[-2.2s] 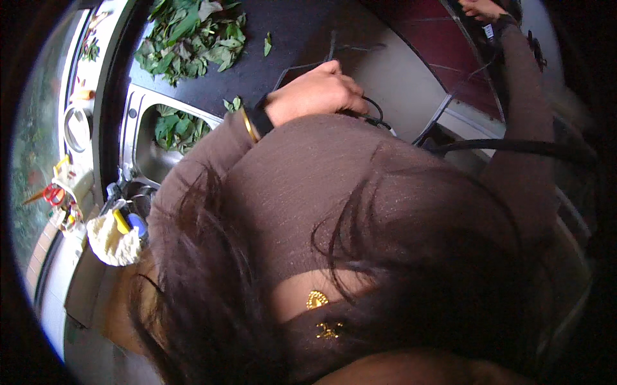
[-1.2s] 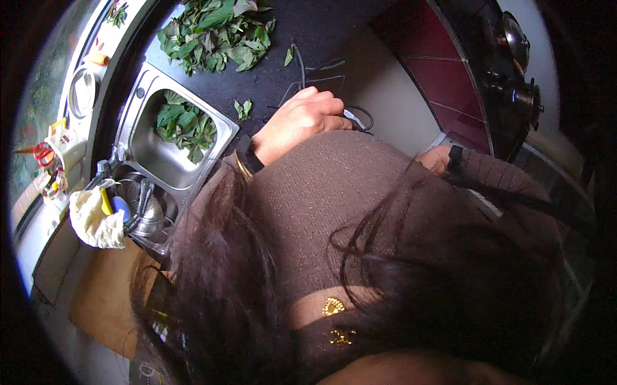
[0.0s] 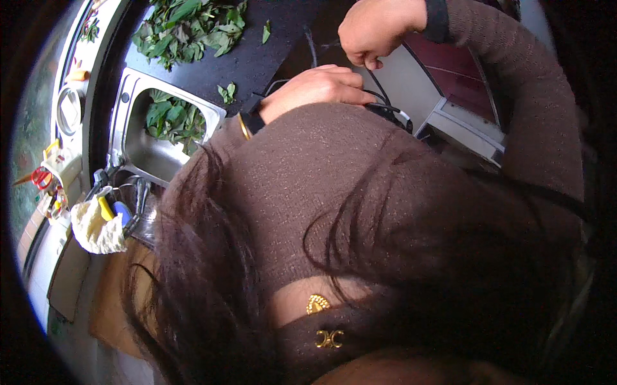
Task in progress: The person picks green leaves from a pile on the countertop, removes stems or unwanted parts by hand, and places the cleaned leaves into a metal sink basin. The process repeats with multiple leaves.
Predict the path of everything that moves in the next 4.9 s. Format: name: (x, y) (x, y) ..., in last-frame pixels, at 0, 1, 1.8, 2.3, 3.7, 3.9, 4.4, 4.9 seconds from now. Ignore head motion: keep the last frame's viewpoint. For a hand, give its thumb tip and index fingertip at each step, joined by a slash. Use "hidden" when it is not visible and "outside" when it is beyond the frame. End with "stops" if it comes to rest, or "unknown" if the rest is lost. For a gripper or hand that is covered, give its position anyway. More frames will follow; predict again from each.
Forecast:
green leaf: hidden (232, 27) (211, 47) (211, 61) (201, 72) (201, 75) (208, 68) (204, 59)
left hand: (356, 118)/(372, 100) (207, 80)/(209, 69) (212, 48)/(204, 47) (200, 62)/(199, 58) (190, 81)/(185, 82) (199, 78)/(183, 80) (210, 80)/(188, 71) (212, 89)/(202, 79)
right hand: (389, 65)/(386, 58) (227, 36)/(224, 27) (209, 37)/(203, 40) (202, 44)/(205, 46) (201, 59)/(198, 60) (201, 65)/(195, 65) (200, 72)/(193, 57) (193, 49)/(189, 41)

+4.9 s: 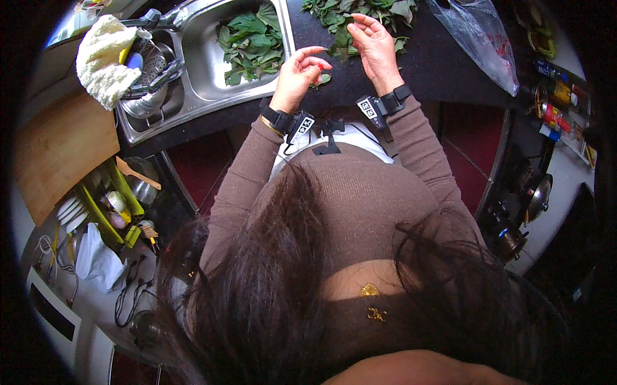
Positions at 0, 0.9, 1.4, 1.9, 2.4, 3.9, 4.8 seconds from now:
green leaf: (343, 40) (334, 54) (309, 51) (244, 56) hidden hidden hidden
large lobed green leaf: hidden hidden hidden (358, 41) (349, 41) (356, 46) (339, 52)
left hand: (322, 66)/(323, 50) (326, 65)/(323, 43) (299, 66)/(298, 44) (252, 67)/(223, 56) (326, 61)/(321, 41) (334, 62)/(335, 36) (330, 54)/(320, 39)
right hand: (351, 27)/(353, 17) (333, 34)/(334, 24) (335, 32)/(335, 24) (402, 31)/(403, 25) (356, 56)/(358, 49) (376, 50)/(366, 39) (360, 57)/(349, 45)

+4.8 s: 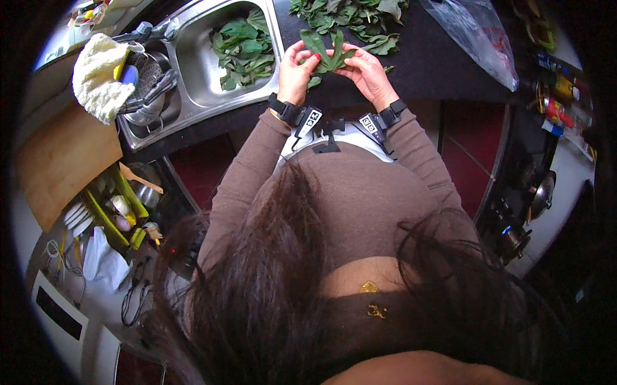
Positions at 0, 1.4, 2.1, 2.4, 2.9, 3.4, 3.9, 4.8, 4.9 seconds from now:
large lobed green leaf: (327, 54) (283, 75) (288, 74) (287, 74) (299, 69) (309, 58) (308, 59) (357, 56) (362, 56)
left hand: (319, 57)/(309, 42) (294, 64)/(298, 62) (287, 58)/(295, 49) (292, 51)/(302, 35) (288, 51)/(309, 34) (289, 51)/(312, 50) (308, 63)/(311, 56) (235, 53)/(243, 50) (244, 40)/(251, 39)
right hand: (349, 58)/(338, 46) (317, 89)/(303, 81) (349, 51)/(339, 47) (329, 61)/(324, 60) (317, 66)/(320, 68) (326, 58)/(330, 59) (324, 56)/(328, 59) (404, 54)/(396, 48) (430, 79)/(423, 72)

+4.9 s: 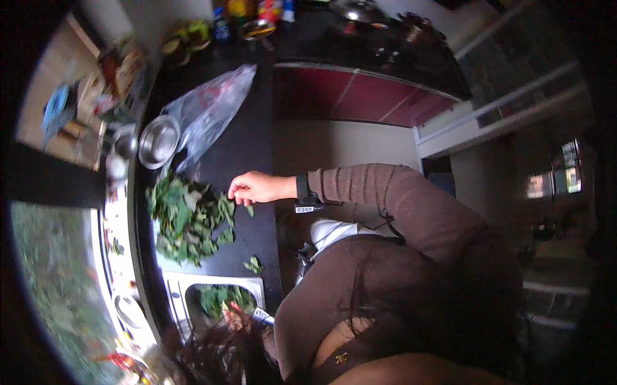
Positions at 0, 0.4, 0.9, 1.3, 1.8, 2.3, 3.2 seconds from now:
large lobed green leaf: (226, 247) (225, 233) (259, 209) (252, 232) (248, 243) (239, 247) hidden
left hand: (220, 304)/(221, 298) (233, 242)/(231, 236) (267, 225)/(264, 211) (255, 248)/(252, 235) (249, 250)/(250, 246) (237, 260)/(234, 252) (254, 168)/(245, 160)
right hand: (237, 195)/(234, 199) (278, 174)/(275, 182) (271, 203)/(268, 205) (261, 227)/(255, 228) (246, 239)/(245, 238) (246, 246)/(244, 244) (366, 106)/(370, 117)

